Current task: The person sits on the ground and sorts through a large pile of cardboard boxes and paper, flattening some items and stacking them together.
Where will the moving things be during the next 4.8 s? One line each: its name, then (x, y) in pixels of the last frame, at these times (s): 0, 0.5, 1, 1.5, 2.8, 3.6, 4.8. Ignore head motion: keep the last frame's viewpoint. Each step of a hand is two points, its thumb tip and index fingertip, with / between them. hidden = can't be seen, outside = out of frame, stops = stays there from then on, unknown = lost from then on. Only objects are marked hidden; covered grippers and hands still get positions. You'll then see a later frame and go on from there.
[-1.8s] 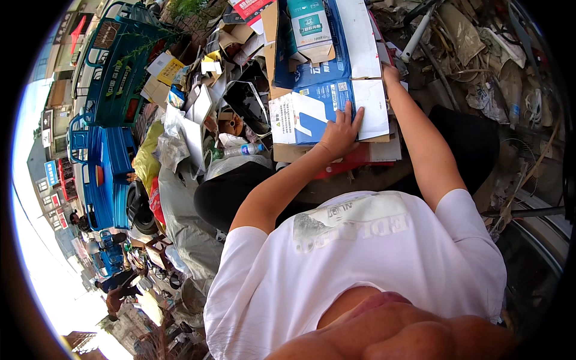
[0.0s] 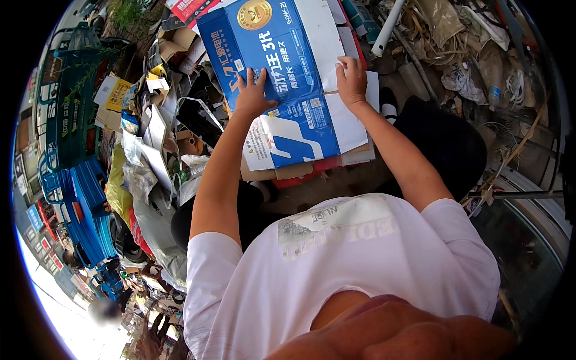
white plastic packing strap: hidden hidden (383, 58) (371, 51) (378, 94) (389, 53) (275, 75)
right hand: (336, 66)/(341, 53) (369, 56)/(370, 56) (389, 55)/(384, 55) (369, 49)/(364, 55) (382, 80)/(384, 85) (382, 67)/(385, 71) (281, 67)/(289, 64)

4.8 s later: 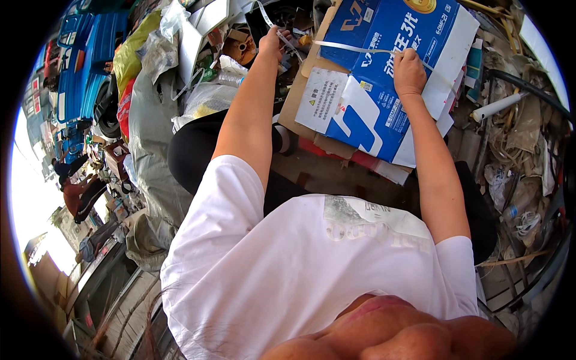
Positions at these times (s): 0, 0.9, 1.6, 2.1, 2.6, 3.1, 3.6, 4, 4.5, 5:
white plastic packing strap: (383, 51) (402, 45) (397, 51) (397, 50) (392, 52) (389, 52) (394, 61) (398, 64) (399, 61) (396, 64)
left hand: (271, 25)/(276, 30) (367, 41)/(377, 31) (383, 54)/(394, 53) (384, 48)/(386, 46) (386, 54)/(380, 54) (386, 52)/(381, 54) (392, 59)/(388, 58) (392, 56)/(388, 54) (376, 46)/(381, 46) (370, 48)/(373, 49)
right hand: (396, 51)/(404, 55) (410, 53)/(400, 53) (402, 51)/(393, 53) (410, 49)/(400, 47) (399, 42)/(403, 37) (398, 59)/(396, 46) (396, 71)/(399, 65) (406, 69)/(407, 72) (423, 76)/(426, 81) (428, 87)/(432, 96)

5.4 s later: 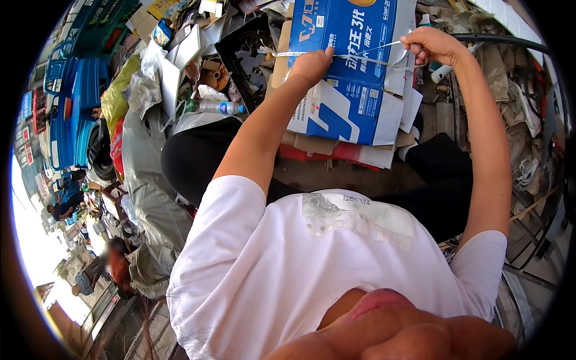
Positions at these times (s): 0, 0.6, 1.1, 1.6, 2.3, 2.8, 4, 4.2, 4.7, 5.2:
white plastic packing strap: (347, 57) (348, 50) (334, 50) (335, 44) (332, 51) (348, 48) (339, 54) (339, 54) (333, 54) (330, 52)
left hand: (324, 61)/(327, 53) (344, 52)/(339, 57) (336, 45)/(331, 51) (330, 45)/(329, 47) (323, 47)/(311, 47) (363, 22)/(362, 17) (337, 56)/(334, 54) (337, 57)/(334, 53) (333, 56)/(332, 53) (328, 55)/(327, 51)
right hand: (401, 35)/(407, 47) (394, 9)/(399, 3) (348, 12)/(350, 6) (342, 33)/(336, 36) (344, 49)/(341, 50) (345, 49)/(343, 56) (344, 55)/(345, 56) (344, 54)/(345, 56) (335, 62)/(344, 52) (334, 56)/(336, 54)

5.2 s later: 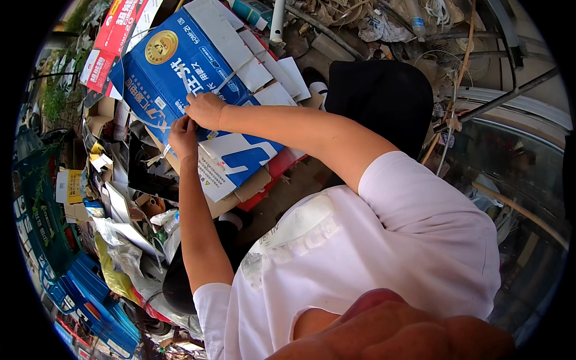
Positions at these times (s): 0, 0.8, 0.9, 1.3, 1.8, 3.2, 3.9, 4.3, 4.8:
white plastic packing strap: (191, 115) (204, 107) (203, 106) (204, 107) (212, 107) (214, 93) (212, 96) (201, 107) (202, 117)
white plastic packing strap: hidden hidden hidden hidden hidden (160, 245) outside (144, 262) (215, 192)
left hand: (192, 118)/(189, 116) (192, 116)/(191, 114) (191, 115)/(191, 112) (193, 101)/(190, 100) (195, 88)/(196, 82) (160, 259)/(161, 255) (109, 359)/(103, 353) (99, 273)/(97, 261) (211, 201)/(213, 190)
right hand: (196, 115)/(196, 110) (214, 99)/(222, 99) (215, 99)/(223, 99) (218, 120)/(226, 119) (225, 130)/(227, 125) (233, 117)/(242, 110) (230, 120)/(239, 114) (236, 118)/(233, 116) (235, 147)/(226, 134)

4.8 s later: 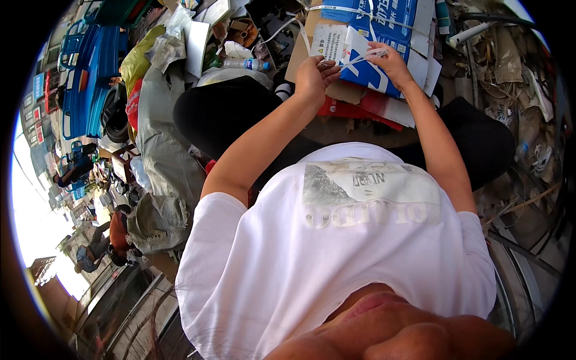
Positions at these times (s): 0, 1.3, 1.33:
white plastic packing strap: (320, 61) (362, 68) (364, 68)
left hand: (316, 58)/(322, 58) (366, 73)/(365, 68) (364, 74)/(364, 68)
right hand: (368, 55)/(367, 45) (374, 70)/(373, 67) (374, 70)/(373, 68)

